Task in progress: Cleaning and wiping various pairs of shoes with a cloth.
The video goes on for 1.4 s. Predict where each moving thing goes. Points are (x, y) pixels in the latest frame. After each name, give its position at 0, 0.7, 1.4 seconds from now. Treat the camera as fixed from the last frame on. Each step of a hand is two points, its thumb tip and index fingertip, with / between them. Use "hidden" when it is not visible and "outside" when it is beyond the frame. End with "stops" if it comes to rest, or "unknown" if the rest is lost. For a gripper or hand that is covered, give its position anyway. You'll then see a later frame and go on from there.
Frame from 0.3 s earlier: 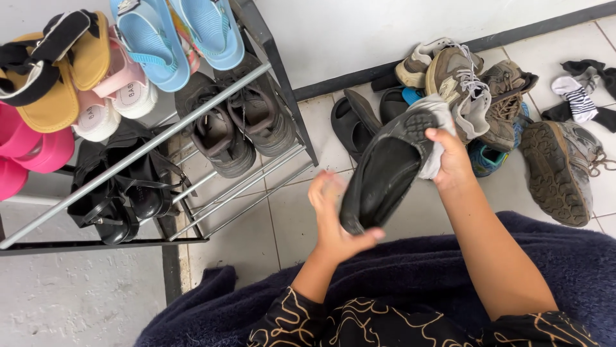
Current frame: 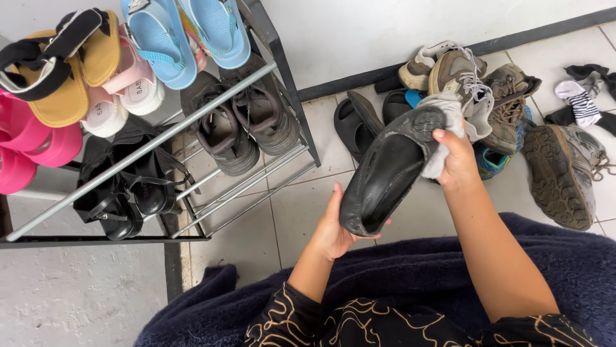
black flat shoe: (390, 172) (361, 157) (345, 151)
white-grey wiping cloth: (443, 125) (367, 214) (368, 163)
left hand: (337, 183)/(376, 186) (333, 181)/(344, 170) (315, 179)/(326, 171)
right hand: (440, 132)/(440, 103) (357, 215)/(343, 202) (371, 185)/(356, 160)

